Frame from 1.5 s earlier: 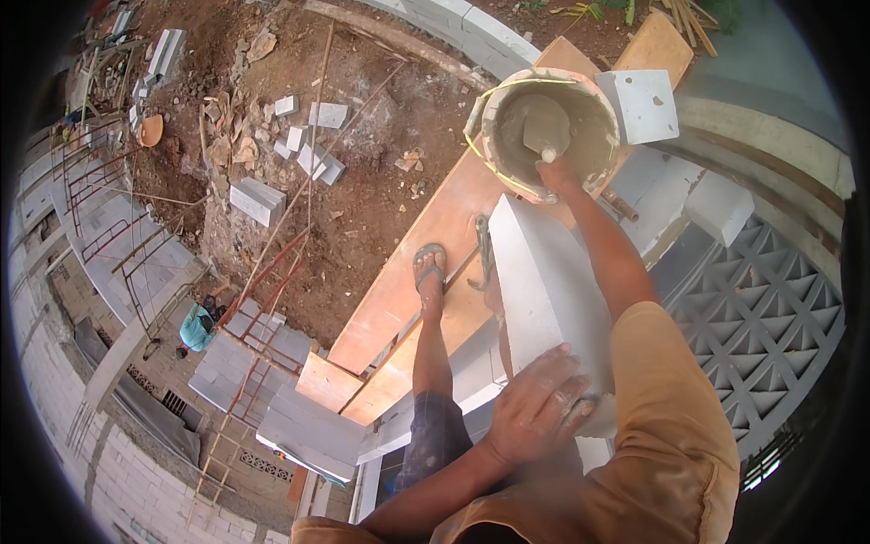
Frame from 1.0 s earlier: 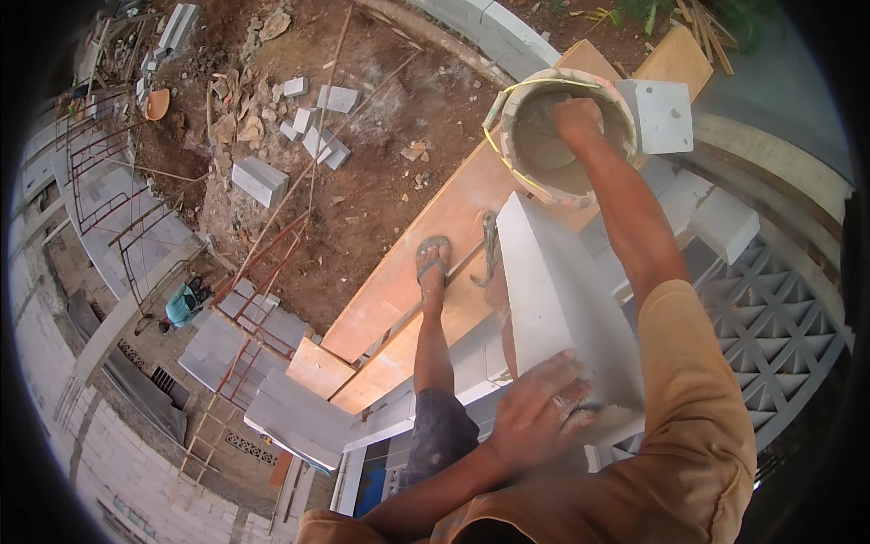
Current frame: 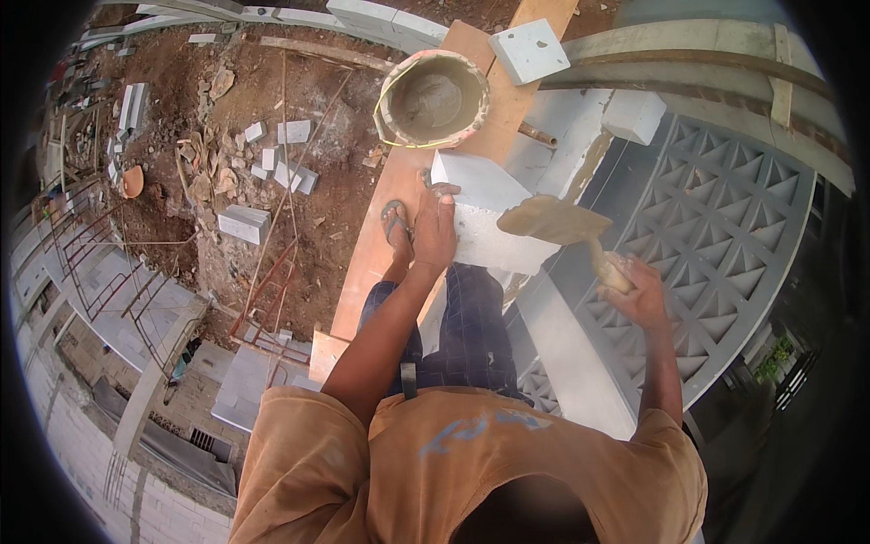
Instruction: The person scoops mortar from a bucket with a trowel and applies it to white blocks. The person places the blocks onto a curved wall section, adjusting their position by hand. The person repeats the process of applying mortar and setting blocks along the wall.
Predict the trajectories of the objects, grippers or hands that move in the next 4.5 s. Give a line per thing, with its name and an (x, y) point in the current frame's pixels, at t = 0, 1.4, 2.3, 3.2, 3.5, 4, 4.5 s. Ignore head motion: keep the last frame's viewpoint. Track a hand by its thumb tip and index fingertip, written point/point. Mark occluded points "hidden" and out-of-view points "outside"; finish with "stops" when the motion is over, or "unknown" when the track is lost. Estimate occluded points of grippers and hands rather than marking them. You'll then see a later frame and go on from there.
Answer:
trowel with wooden handle: (571, 228) (500, 271) (512, 201) (530, 175) (547, 204) (482, 222) (477, 235)
long white block: (489, 218) (500, 237) (497, 235) (503, 244) stops
left hand: (446, 196)/(456, 192) (430, 246)/(431, 180) (440, 247)/(437, 182) (441, 249)/(439, 180) (439, 247)/(436, 183) (384, 245)/(375, 191) (361, 273)/(348, 230)
right hand: (601, 288)/(607, 254) (507, 357)/(525, 341) (533, 293)/(540, 273) (563, 239)/(555, 247) (577, 283)/(565, 275) (502, 326)/(517, 310) (496, 330)/(496, 316)

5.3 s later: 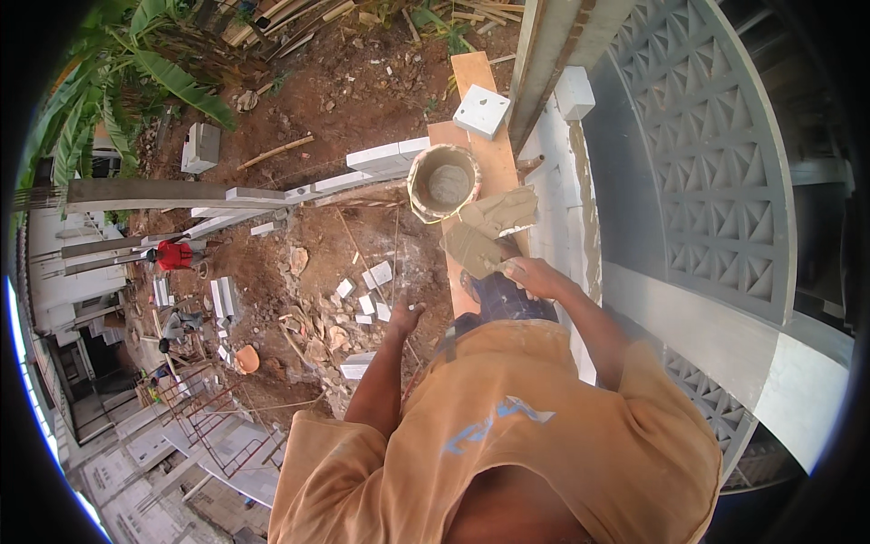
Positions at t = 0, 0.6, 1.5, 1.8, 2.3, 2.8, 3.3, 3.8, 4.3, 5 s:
trowel with wooden handle: (481, 254) (535, 261) (449, 171) stops
long white block: (499, 214) (499, 214) (499, 214) (499, 214) (498, 216) (517, 177) (549, 191) (532, 172) (572, 181) (629, 209)
left hand: (424, 306)/(405, 287) (420, 307)/(405, 291) (449, 298)/(432, 274) (461, 271)/(442, 232) (471, 256)/(458, 208) (532, 218)/(476, 197) (527, 201)/(509, 174) (500, 162)/(513, 158) (530, 166)/(549, 165) (619, 217)/(621, 220)
right hand: (510, 270)/(512, 267) (567, 286)/(569, 275) (508, 160)/(510, 148) (558, 252)/(568, 239) (491, 261)/(518, 237) (500, 234)/(532, 211) (520, 215)/(564, 208) (521, 231)/(559, 216) (554, 230)/(596, 223) (635, 240)/(661, 210)

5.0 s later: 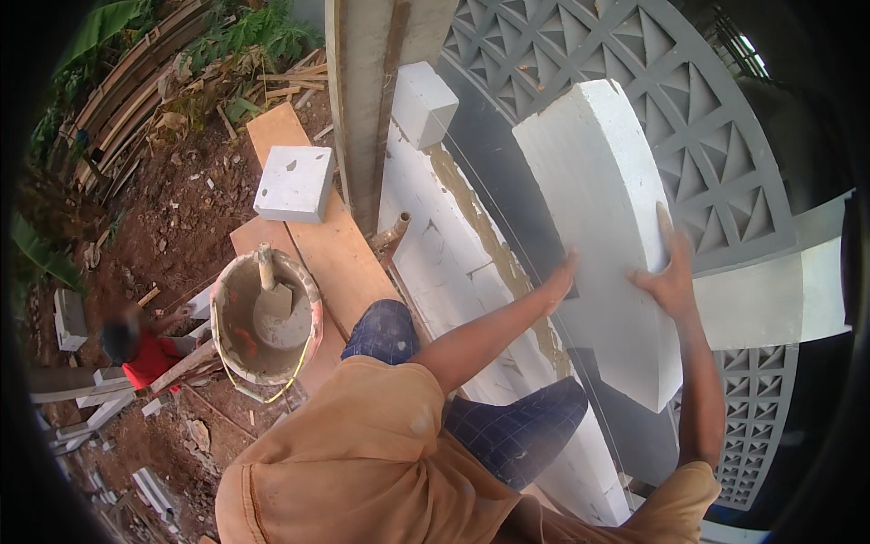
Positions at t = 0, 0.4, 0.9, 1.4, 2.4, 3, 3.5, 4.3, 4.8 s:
long white block: (608, 231) (557, 222) (500, 203) (488, 201) (504, 215) (510, 228) (508, 228) (506, 218) (504, 227)
left hand: (578, 253)/(571, 258) (434, 319)/(424, 294) (426, 312)/(421, 291) (426, 311)/(421, 292) (454, 227)/(448, 202) (507, 200)/(501, 169) (505, 201)/(500, 169) (503, 201)/(497, 170) (497, 200)/(492, 170)
right hand: (636, 279)/(662, 206) (576, 251)/(585, 196) (517, 222)/(522, 175) (505, 219)/(511, 171) (544, 295)/(574, 249) (547, 321)/(569, 275) (547, 320)/(568, 275) (545, 323)/(566, 276) (537, 335)/(552, 330)

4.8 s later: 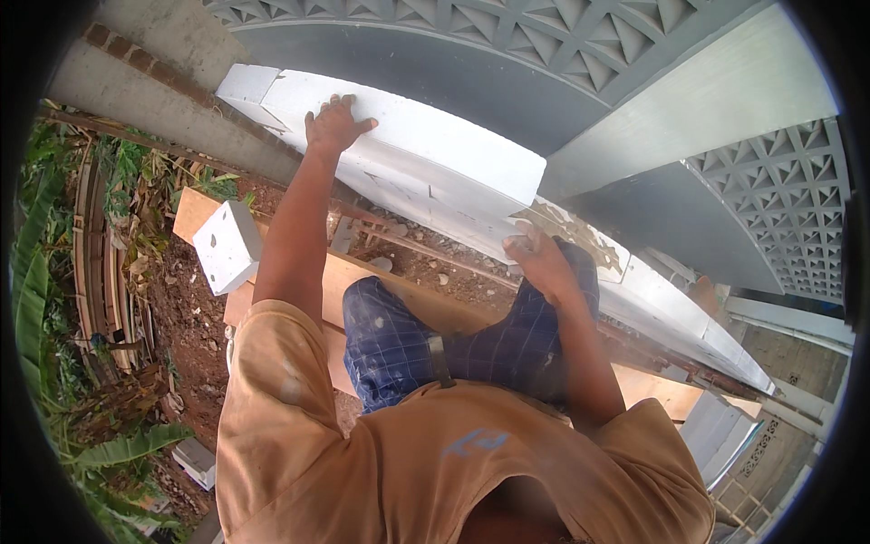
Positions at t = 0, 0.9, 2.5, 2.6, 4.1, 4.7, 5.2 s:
claw hammer: hidden hidden (524, 144) (493, 146) (518, 158) (620, 334) (445, 319)
left hand: (374, 124)/(350, 99) (362, 126)/(341, 98) (381, 117)/(354, 93) (381, 120)/(355, 95) (377, 129)/(353, 103) (359, 322)/(334, 304) (297, 415)/(306, 410)
right hand: (506, 239)/(530, 214) (485, 229)/(509, 211) (557, 116)/(529, 149) (517, 109)/(507, 146) (511, 130)/(509, 159) (608, 326)/(604, 328) (438, 333)/(436, 309)

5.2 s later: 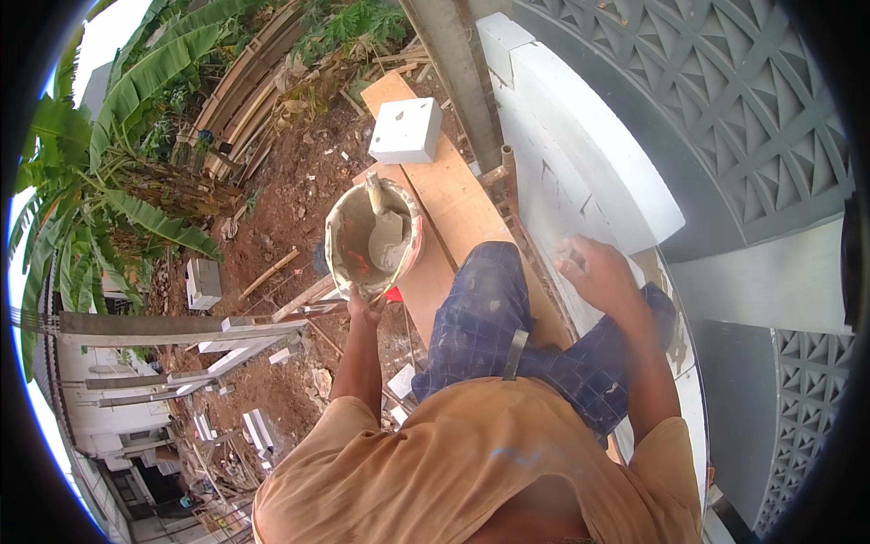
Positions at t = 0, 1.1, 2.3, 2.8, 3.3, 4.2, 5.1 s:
trowel with wooden handle: (385, 222) (385, 222) (476, 352) (527, 336) (573, 350) (669, 358) (701, 380)
mortar bucket with yellow handle: (374, 237) (398, 247) (471, 342) (521, 324) (547, 348) (530, 329) (528, 324)
claw hammer: (572, 256) (496, 297) (470, 219) stops
left hand: (351, 284)/(358, 289) (371, 298)/(364, 297) (421, 385)/(423, 365) (468, 376)/(470, 345) (518, 388)/(519, 360) (489, 364)/(493, 340) (485, 352)/(492, 330)
right hand: (558, 265)/(564, 252) (517, 319)/(518, 306) (510, 379)/(512, 351) (572, 352)/(561, 340) (595, 385)/(599, 366) (670, 409)/(672, 387) (683, 418)/(700, 404)

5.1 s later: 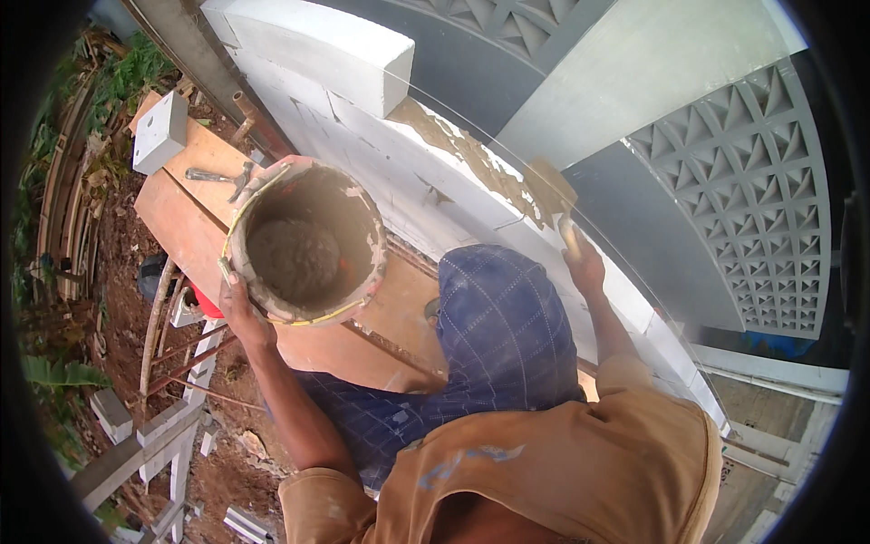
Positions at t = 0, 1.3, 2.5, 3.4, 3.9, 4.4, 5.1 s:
trowel with wooden handle: (555, 197) (369, 227) (592, 228) (371, 244) (577, 237) (616, 270) (397, 185)
mortar bucket with yellow handle: (306, 241) (311, 234) (311, 236) (323, 224) (308, 232) (290, 230) (271, 252)
left hand: (231, 270)/(239, 249) (287, 232)/(291, 223) (221, 253)/(235, 243) (294, 222)/(292, 213) (220, 248)/(228, 239) (203, 243)/(209, 232) (195, 297)/(201, 277)
right hand: (566, 252)/(577, 227) (450, 253)/(433, 234) (587, 291)/(604, 268) (443, 264)/(414, 236) (594, 298)/(598, 274) (614, 324)/(628, 303) (476, 239)/(464, 199)

